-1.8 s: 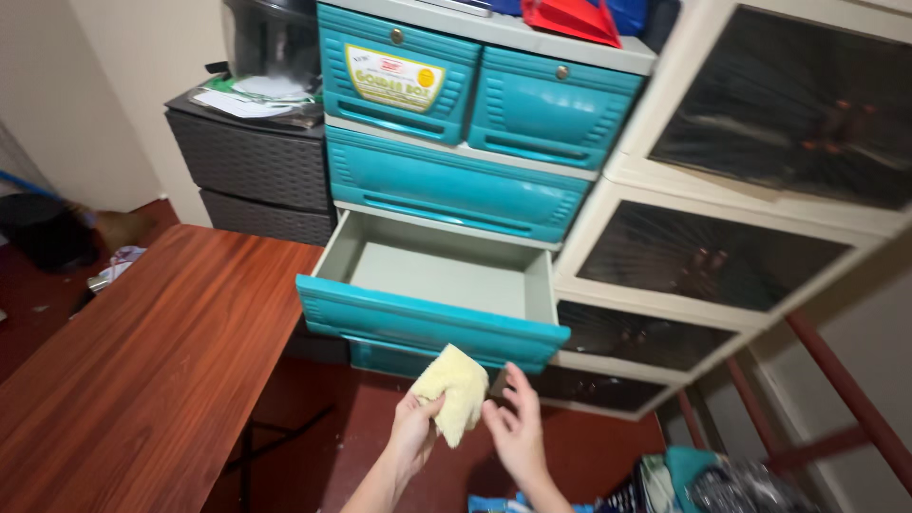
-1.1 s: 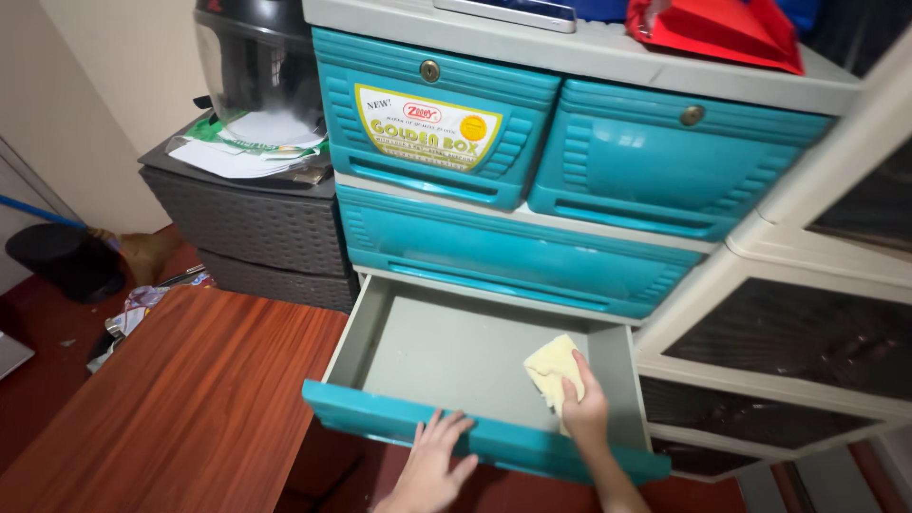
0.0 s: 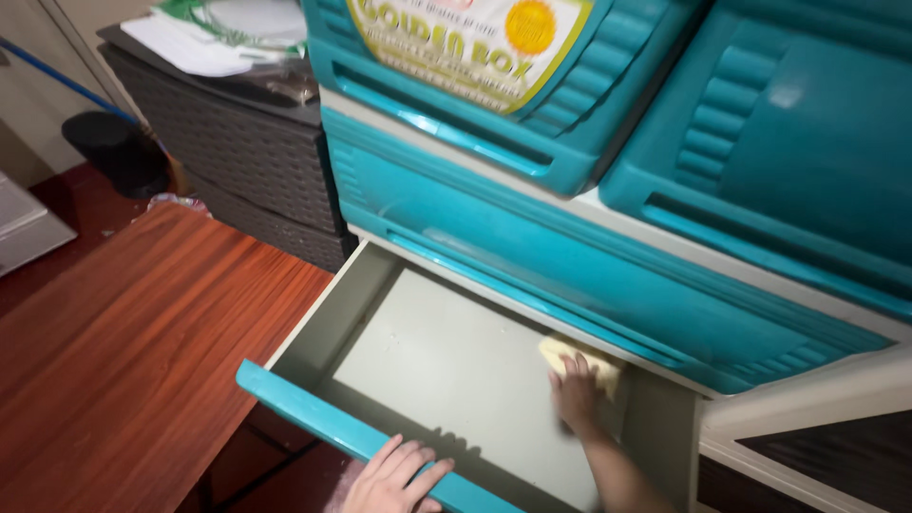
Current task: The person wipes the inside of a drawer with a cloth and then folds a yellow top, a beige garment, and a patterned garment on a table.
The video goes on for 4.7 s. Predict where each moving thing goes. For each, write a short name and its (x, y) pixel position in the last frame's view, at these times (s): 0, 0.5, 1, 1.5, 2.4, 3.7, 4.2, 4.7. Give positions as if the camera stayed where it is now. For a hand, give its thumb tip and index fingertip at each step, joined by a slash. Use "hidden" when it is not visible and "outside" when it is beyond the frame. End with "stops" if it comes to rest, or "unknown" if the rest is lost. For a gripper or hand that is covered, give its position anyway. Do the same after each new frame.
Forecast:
pale yellow cleaning cloth: (579, 365) (490, 317) (413, 278) (376, 312) (474, 428) (516, 412) (519, 328) (505, 351)
left hand: (438, 507)/(445, 462) (432, 498)/(437, 454) (429, 499)/(435, 452) (396, 488)/(393, 449) (415, 477)/(408, 436) (422, 474)/(414, 435) (419, 476)/(413, 438) (412, 474)/(413, 435)
right hand: (548, 369)/(559, 348) (469, 332)/(477, 305) (405, 304)/(406, 266) (387, 342)/(362, 307) (480, 454)/(471, 448) (505, 435)/(496, 403) (534, 336)/(534, 319) (514, 383)/(496, 353)

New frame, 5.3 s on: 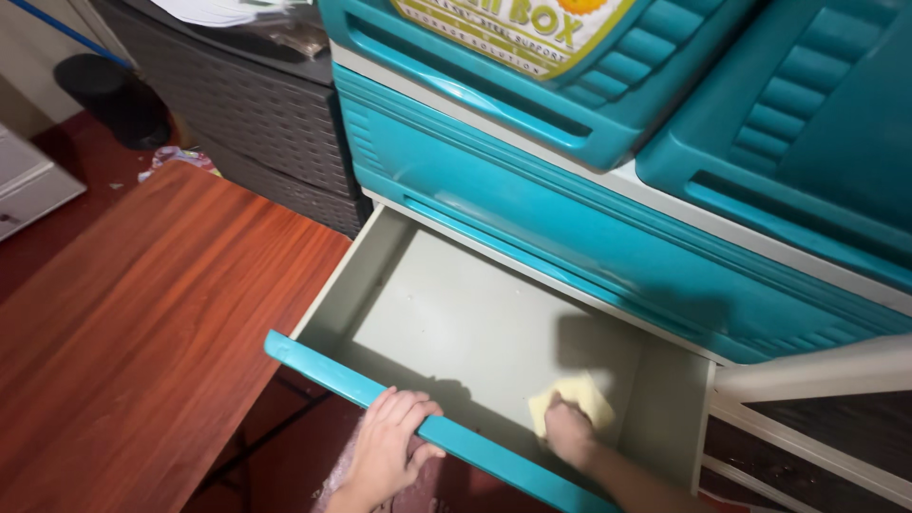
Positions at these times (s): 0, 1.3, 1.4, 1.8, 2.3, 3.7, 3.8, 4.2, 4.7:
pale yellow cleaning cloth: (571, 406) (544, 422) (532, 372) (461, 327) (473, 273) (512, 423) (530, 440) (575, 486) (589, 456)
left hand: (441, 448)/(434, 411) (432, 460)/(426, 420) (435, 460)/(425, 419) (433, 460)/(424, 421) (430, 454)/(424, 419) (408, 456)/(427, 419) (406, 459)/(429, 419) (387, 470)/(423, 431) (425, 504)/(444, 452)
right hand: (553, 429)/(560, 399) (544, 438)/(530, 432) (533, 389)/(520, 378) (459, 340)/(450, 327) (469, 289)/(463, 264) (527, 443)/(512, 428) (540, 452)/(526, 440) (572, 499)/(567, 486) (586, 441)/(597, 413)

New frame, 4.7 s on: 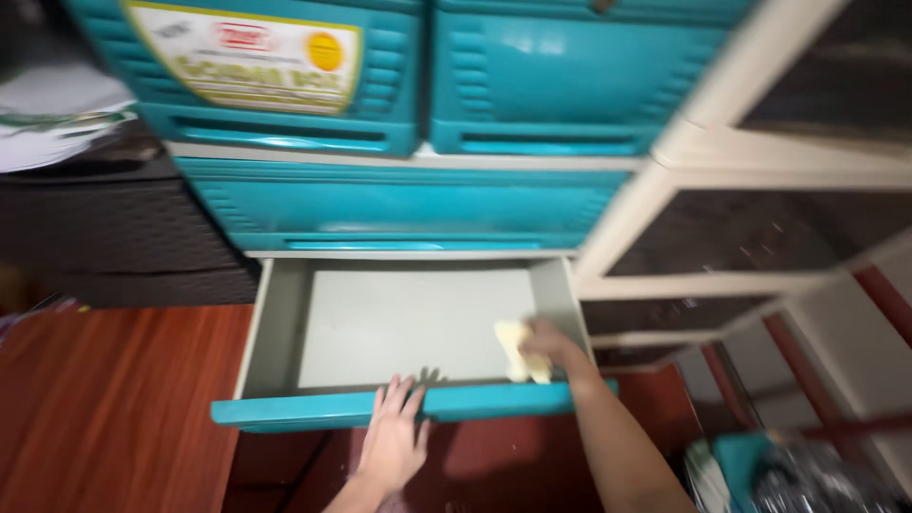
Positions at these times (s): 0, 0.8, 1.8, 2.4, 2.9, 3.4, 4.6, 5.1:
pale yellow cleaning cloth: (522, 351) (557, 511) outside hidden hidden hidden hidden hidden
left hand: (423, 424)/(420, 385) (505, 457)/(516, 463) outside unknown
right hand: (514, 341)/(515, 322) (561, 500)/(562, 485) outside unknown

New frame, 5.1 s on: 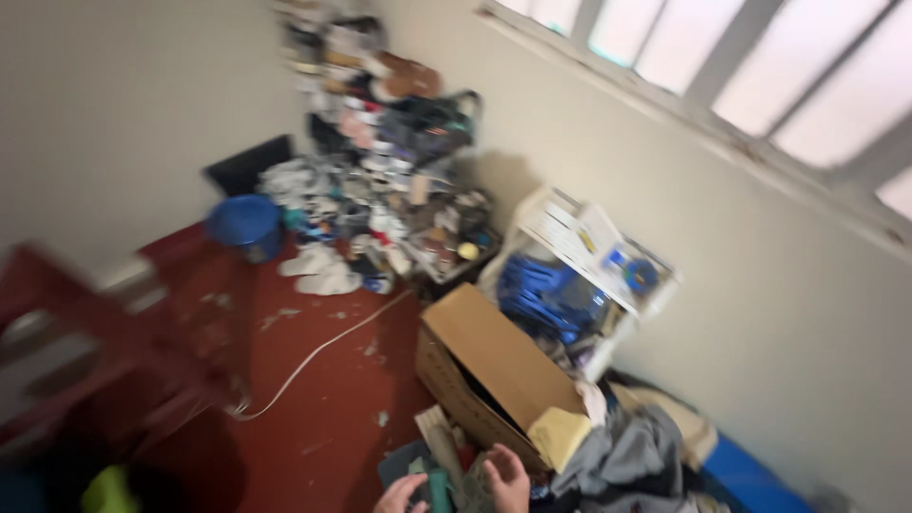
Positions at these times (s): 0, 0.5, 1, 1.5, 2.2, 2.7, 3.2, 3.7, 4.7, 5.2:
left hand: (429, 493)/(428, 468) outside outside outside outside outside unknown

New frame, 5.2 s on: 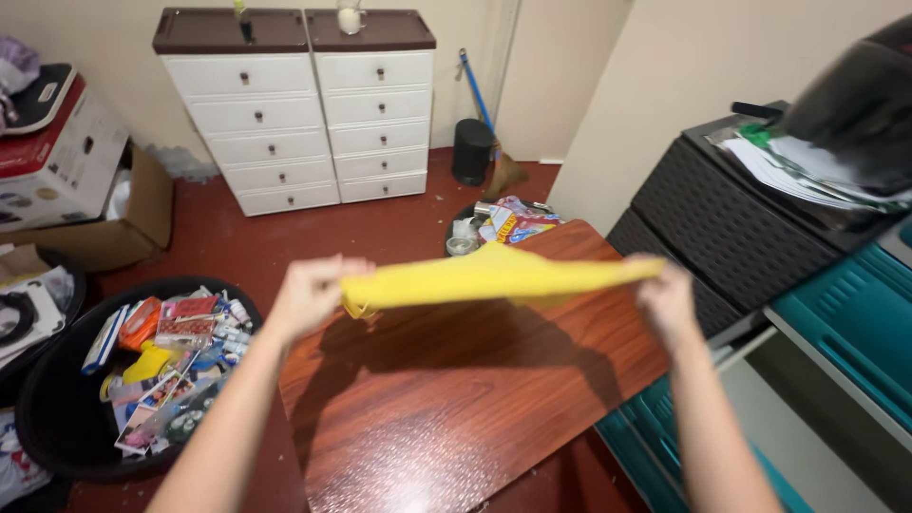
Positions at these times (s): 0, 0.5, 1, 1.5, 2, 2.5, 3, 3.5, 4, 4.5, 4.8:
yellow tank top: (499, 278) (446, 363) (452, 348) (455, 352) (458, 351) (461, 351) (460, 370) (454, 376) (461, 374) (452, 366) (430, 375)
left hand: (345, 283)/(365, 273) (373, 438)/(376, 438) (387, 367)/(374, 368) (391, 378)/(366, 369) (404, 318)/(402, 293) (407, 317)/(409, 302) (389, 379)/(400, 373) (367, 350)/(366, 341) (344, 371)/(336, 368) (430, 407)/(419, 377) (378, 441)/(360, 415)
right hand: (635, 287)/(624, 267) (556, 387)/(548, 388) (550, 362)/(554, 363) (546, 362)/(563, 349) (522, 314)/(508, 285) (532, 308)/(532, 297) (566, 369)/(560, 362) (552, 356)/(570, 356) (564, 354)/(579, 351) (517, 331)/(526, 293) (492, 324)/(498, 287)

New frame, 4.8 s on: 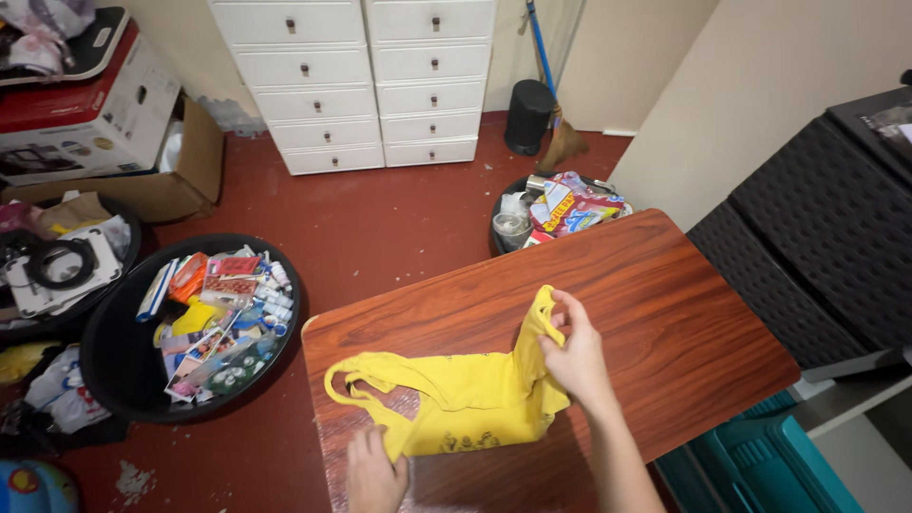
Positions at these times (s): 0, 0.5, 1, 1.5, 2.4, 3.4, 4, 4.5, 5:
yellow tank top: (463, 399) (478, 376) (518, 387) (522, 386) (522, 383) (452, 401) (448, 395) (455, 397) (534, 321)
left hand: (400, 453)/(382, 420) (337, 415)/(327, 404) (377, 439)/(374, 431) (441, 421)/(431, 369) (511, 436)/(513, 388) (401, 368)/(397, 358) (395, 353)/(389, 346) (458, 362)/(458, 322) (505, 307)/(519, 294)
right hand: (544, 339)/(555, 294) (616, 345)/(631, 315) (659, 351)/(667, 335) (641, 337)/(654, 311) (615, 317)/(629, 278) (440, 387)/(445, 363) (485, 394)/(503, 363) (495, 389)/(501, 379) (563, 376)/(612, 281)

